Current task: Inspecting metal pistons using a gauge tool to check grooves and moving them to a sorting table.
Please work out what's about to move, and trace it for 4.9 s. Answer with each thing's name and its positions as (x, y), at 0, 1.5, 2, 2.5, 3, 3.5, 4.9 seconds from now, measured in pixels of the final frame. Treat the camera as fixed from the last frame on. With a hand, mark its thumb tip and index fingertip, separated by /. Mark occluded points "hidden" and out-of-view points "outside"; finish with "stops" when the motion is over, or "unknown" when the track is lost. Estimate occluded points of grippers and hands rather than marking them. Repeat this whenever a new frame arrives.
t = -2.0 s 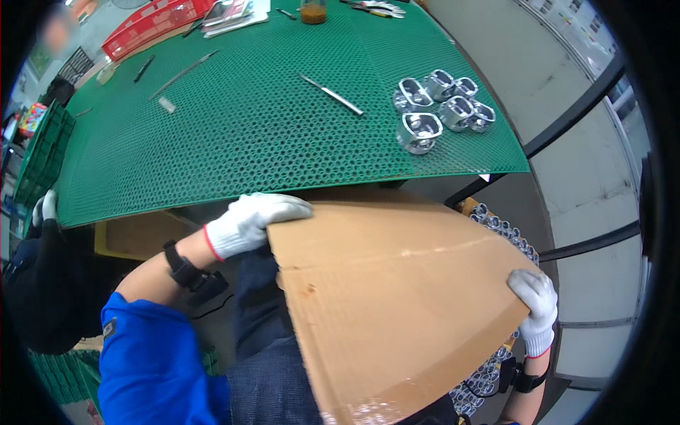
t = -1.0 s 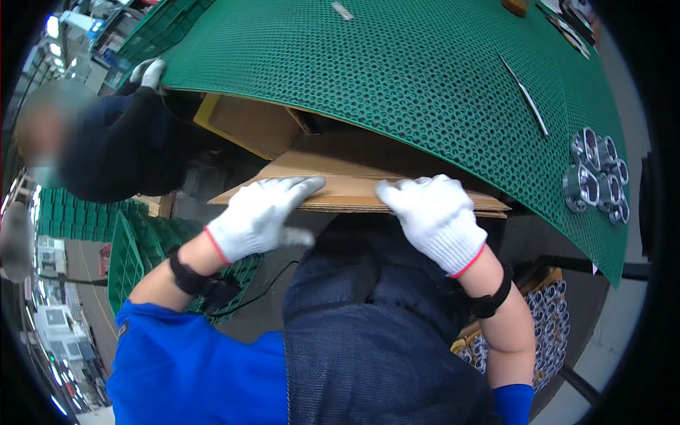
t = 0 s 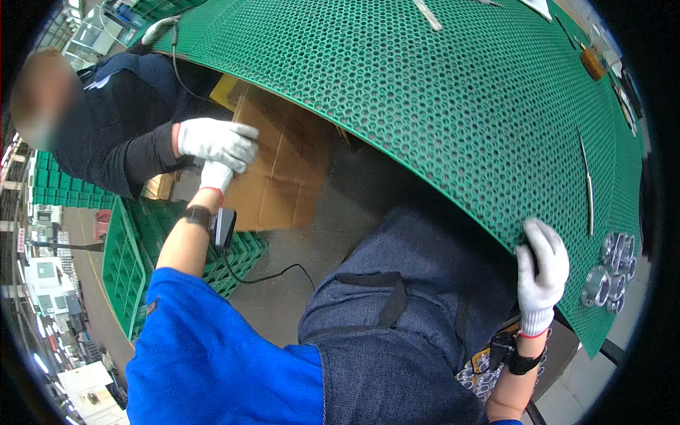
brown cardboard sheet: (276, 165) hidden (365, 141) stops
slim metal gauge tool: (588, 183) (588, 183) (588, 183) (585, 167) (519, 294) (544, 290) (542, 264)
silver metal piston: (596, 287) (575, 256) (482, 239) (492, 194) (544, 263) (550, 228) (565, 290)
left hand: (236, 154)/(233, 147) (552, 185)/(529, 158) (432, 157)/(504, 178) (424, 119)/(511, 162) (499, 184)/(545, 218) (500, 183)/(508, 151) (508, 234)/(515, 238)
right hand: (522, 249)/(530, 226) (545, 295)/(555, 280) (575, 179)/(580, 156) (587, 190)/(590, 169) (518, 313)/(523, 283) (537, 312)/(544, 281) (560, 289)/(559, 258)

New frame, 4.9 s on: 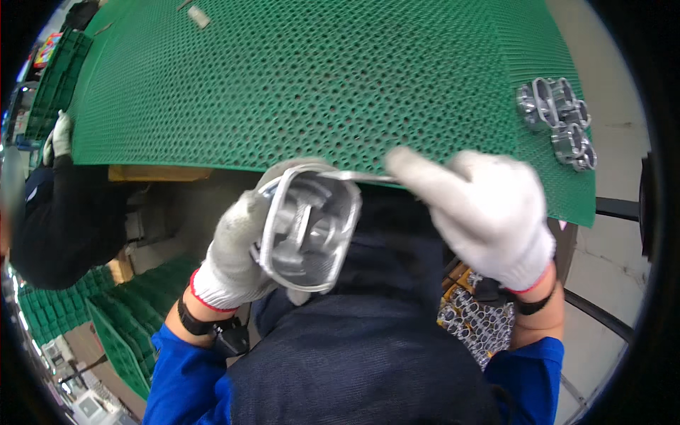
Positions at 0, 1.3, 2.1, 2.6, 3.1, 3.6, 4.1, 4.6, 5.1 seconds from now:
slim metal gauge tool: (382, 178) (399, 190) (369, 205) (381, 220) (380, 180) (455, 146) (542, 142) (374, 198) (377, 216)
silver metal piston: (308, 228) (88, 97) hidden hidden hidden hidden hidden hidden hidden
silver metal piston: (537, 104) (264, 181) (265, 186) (273, 193) (295, 216) (200, 152) (136, 104) stops
silver metal piston: (567, 142) (567, 142) (567, 142) (567, 142) (567, 142) (567, 142) (514, 121) (249, 200) (238, 200)
left hand: (243, 191)/(328, 171) (179, 149)/(275, 112) (165, 168)/(274, 124) (225, 212)/(236, 106) (245, 199)/(286, 142) (190, 145)/(209, 114) (161, 160)/(165, 120) (190, 163)/(292, 132) (167, 205)/(226, 112)
right hand: (446, 191)/(405, 158) (420, 218)/(397, 181) (401, 221)/(374, 192) (425, 230)/(396, 201) (445, 193)/(408, 164) (464, 179)/(459, 142) (515, 158)/(518, 143) (407, 218)/(382, 184) (410, 229)/(387, 203)

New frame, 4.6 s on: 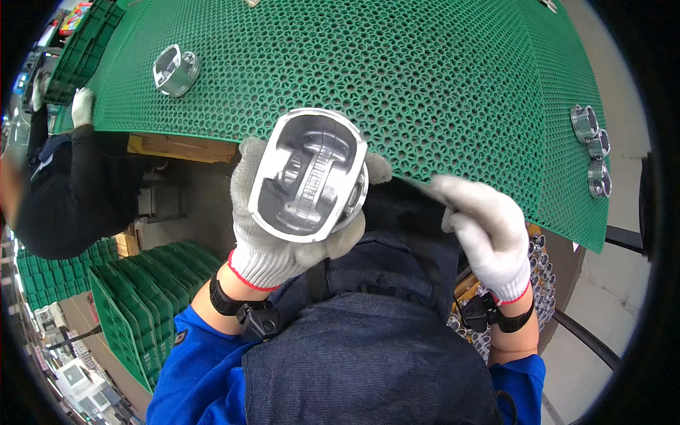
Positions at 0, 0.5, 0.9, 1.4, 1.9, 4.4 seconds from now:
slim metal gauge tool: (430, 193) (430, 211) (401, 251) (408, 214) (423, 218) hidden
silver metal piston: (310, 176) (304, 173) (324, 180) (308, 167) (312, 179) (176, 69)
silver metal piston: (584, 123) (584, 123) (584, 123) (584, 123) (584, 123) (562, 132)
silver metal piston: (599, 145) (599, 145) (599, 145) (599, 145) (599, 145) (579, 112)
left hand: (246, 130)/(355, 118) (228, 164)/(288, 87) (302, 260)/(268, 72) (239, 131)/(335, 122) (246, 196)/(286, 90) (267, 176)/(272, 159)
right hand: (449, 219)/(434, 182) (450, 230)/(435, 202) (441, 267)/(412, 241) (432, 233)/(415, 202) (442, 240)/(426, 207) (573, 127)/(563, 109)

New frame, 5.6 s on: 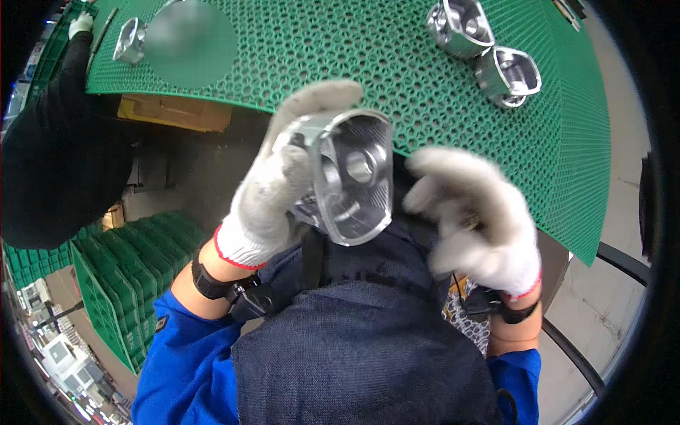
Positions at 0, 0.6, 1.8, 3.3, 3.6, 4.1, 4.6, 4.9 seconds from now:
slim metal gauge tool: hidden (434, 220) (468, 188) hidden hidden (489, 120) (428, 214) (414, 187)
silver metal piston: (340, 176) (341, 191) (315, 123) (145, 32) (150, 28) stops
silver metal piston: (508, 76) (508, 76) (508, 76) (508, 76) (508, 76) (486, 88) (331, 175) (337, 162)
left hand: (293, 150)/(350, 90) (302, 166)/(343, 101) (162, 105)/(291, 52) (159, 52)/(151, 42) (201, 43)/(188, 14) (284, 126)/(321, 93) (269, 105)/(374, 104) (268, 95)/(376, 92)
right hand: (434, 238)/(422, 164) (466, 232)/(442, 201) (463, 217)/(454, 185) (575, 175)/(584, 164) (535, 132)/(544, 103) (479, 128)/(480, 109) (443, 232)/(431, 201) (430, 212)/(422, 178)

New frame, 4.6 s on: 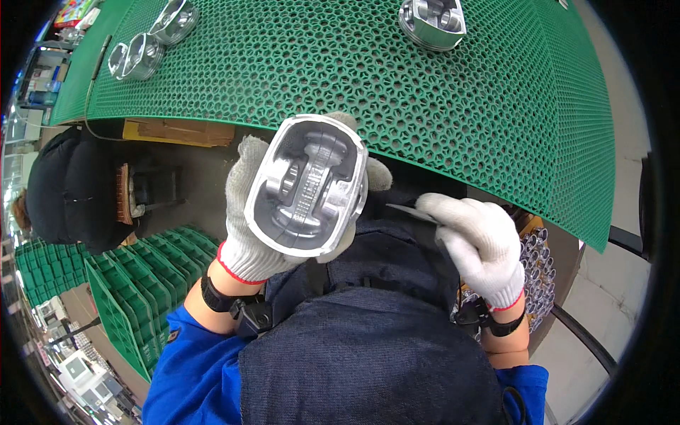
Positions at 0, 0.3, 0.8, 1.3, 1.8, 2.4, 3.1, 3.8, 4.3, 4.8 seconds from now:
slim metal gauge tool: (421, 215) (402, 189) (432, 185) (429, 204) (418, 192) (398, 157) (468, 117) (426, 157) (385, 194) (420, 199)
silver metal piston: (308, 186) (308, 174) (293, 128) (298, 162) (325, 175) (351, 208) (124, 103) (113, 91) stops
silver metal piston: (432, 22) (432, 22) (432, 22) (432, 22) (432, 22) (432, 22) (432, 22) (328, 118) (281, 194) (268, 161)
left hand: (246, 124)/(352, 109) (242, 115)/(352, 97) (205, 110)/(316, 84) (241, 187)/(259, 72) (321, 199)/(286, 76) (271, 139)/(377, 172) (118, 116)/(122, 101) (246, 194)/(258, 71) (191, 148)/(315, 114) (137, 151)/(282, 91)
right hand: (439, 232)/(422, 202) (422, 213)/(408, 179) (444, 208)/(431, 174) (449, 224)/(432, 194) (460, 213)/(434, 186) (466, 184)/(439, 140) (479, 140)/(476, 106) (380, 174)/(363, 145) (407, 208)/(408, 204) (433, 212)/(430, 208)

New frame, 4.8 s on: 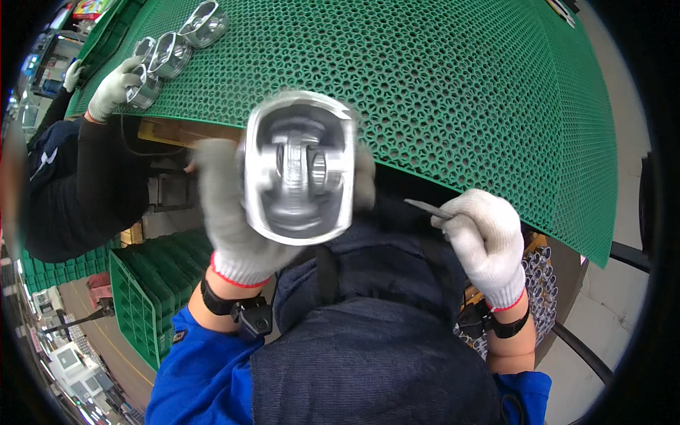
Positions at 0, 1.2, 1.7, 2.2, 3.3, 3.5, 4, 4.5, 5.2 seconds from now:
slim metal gauge tool: (433, 210) (416, 203) (420, 144) (512, 100) stops
silver metal piston: (300, 168) (325, 201) (343, 240) (170, 128) hidden hidden hidden hidden hidden
bunch of silver metal pistons: hidden hidden hidden hidden (469, 327) (469, 327) (462, 321) (484, 319) (582, 187)
left hand: (169, 148)/(318, 104) (284, 187)/(315, 117) (301, 164)/(392, 211) (139, 130)/(170, 114) (411, 108)/(436, 87) (400, 99)/(423, 80) (398, 93)/(411, 80) (410, 101)/(425, 90) (426, 134)/(446, 117)
right hand: (445, 223)/(442, 219) (453, 219)/(453, 218) (462, 162)/(462, 154) (547, 209)/(551, 167) (430, 347)/(437, 344) (442, 335)/(457, 326) (443, 321)/(452, 314) (466, 323)/(470, 313) (592, 192)/(594, 167)

